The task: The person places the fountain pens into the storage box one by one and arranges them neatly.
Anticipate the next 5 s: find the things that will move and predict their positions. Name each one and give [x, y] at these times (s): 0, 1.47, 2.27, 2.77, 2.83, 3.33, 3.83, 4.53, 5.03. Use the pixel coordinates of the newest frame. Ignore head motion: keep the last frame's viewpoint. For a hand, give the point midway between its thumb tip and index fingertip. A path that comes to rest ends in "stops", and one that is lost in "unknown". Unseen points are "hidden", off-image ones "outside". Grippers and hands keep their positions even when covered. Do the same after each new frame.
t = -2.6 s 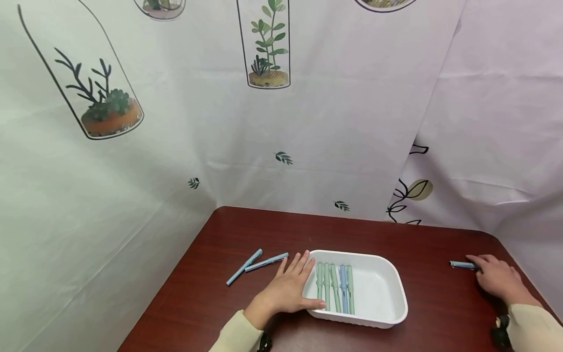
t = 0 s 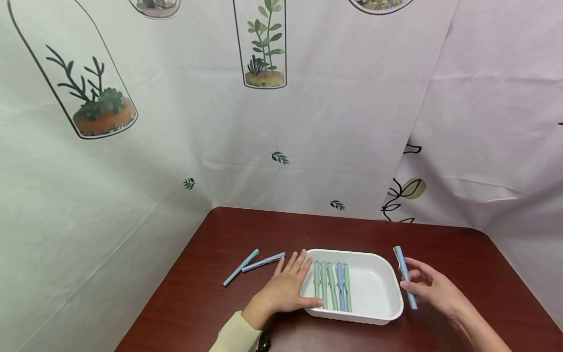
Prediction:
light blue fountain pen: [406, 278] [385, 281] [372, 284] [367, 284] [366, 284] [360, 286] [356, 288] stops
right hand: [402, 274] [382, 278] [367, 280] [362, 282] [361, 282] [356, 285] [352, 289] stops

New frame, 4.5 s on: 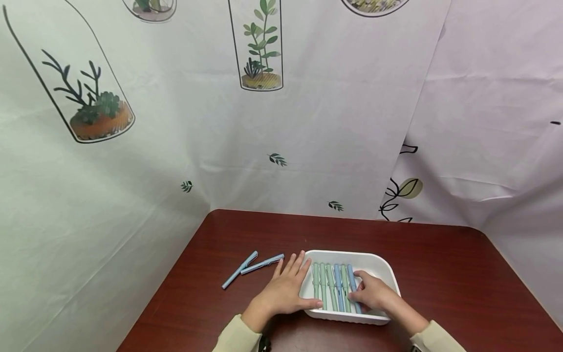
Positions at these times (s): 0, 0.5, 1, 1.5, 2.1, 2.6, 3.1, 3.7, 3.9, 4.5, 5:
right hand: [350, 290] [350, 289] [358, 283] [372, 282] [379, 283] [376, 289] stops

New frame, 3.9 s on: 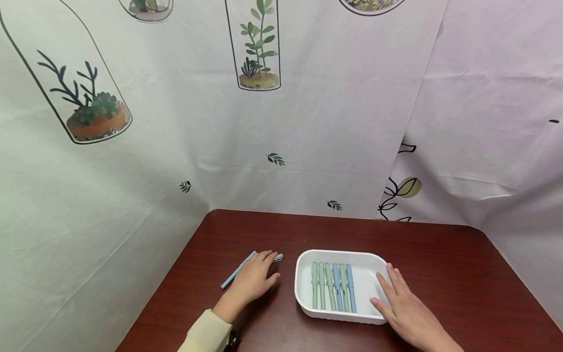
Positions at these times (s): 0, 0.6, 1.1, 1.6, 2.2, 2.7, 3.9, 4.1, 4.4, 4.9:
light blue fountain pen: [261, 264] [261, 264] [261, 264] [263, 264] [263, 266] [268, 269] [307, 270] [311, 270] [318, 273] [323, 276]
left hand: [274, 266] [269, 265] [269, 264] [267, 263] [262, 265] [266, 269] [308, 267] [312, 267] [318, 270] [325, 272]

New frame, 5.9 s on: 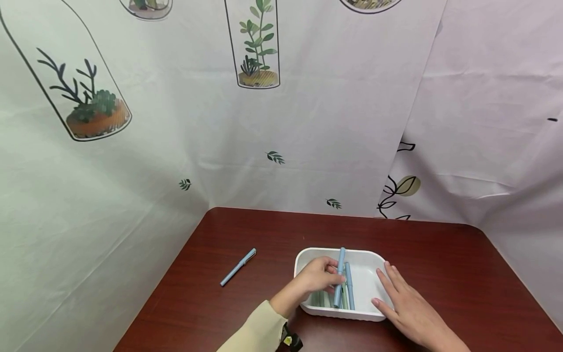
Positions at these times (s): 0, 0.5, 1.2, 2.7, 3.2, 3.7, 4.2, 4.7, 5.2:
light blue fountain pen: [340, 278] [349, 277] [359, 281] [372, 287] stops
left hand: [342, 278] [350, 279] [361, 284] [375, 299] [364, 292] [345, 283] [305, 273] [272, 268] [250, 265]

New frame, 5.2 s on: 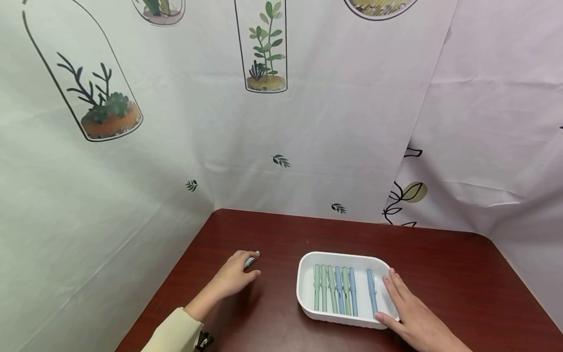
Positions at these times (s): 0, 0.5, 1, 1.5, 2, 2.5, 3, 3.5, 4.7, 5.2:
light blue fountain pen: [243, 268] [243, 268] [243, 268] [243, 267] [243, 268] [245, 268] [254, 267] [264, 265] [289, 265] [301, 269]
left hand: [253, 267] [243, 265] [240, 264] [240, 266] [239, 269] [239, 273] [248, 269] [260, 267] [287, 271] [300, 275]

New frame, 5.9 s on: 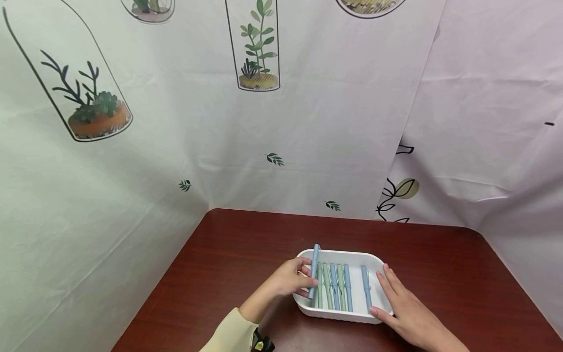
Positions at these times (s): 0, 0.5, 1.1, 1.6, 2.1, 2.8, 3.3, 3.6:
light blue fountain pen: [314, 272] [325, 274] [335, 279] [342, 282] [350, 284] [355, 287] stops
left hand: [313, 278] [325, 280] [335, 286] [342, 289] [350, 289] [355, 292] [358, 295] [358, 296]

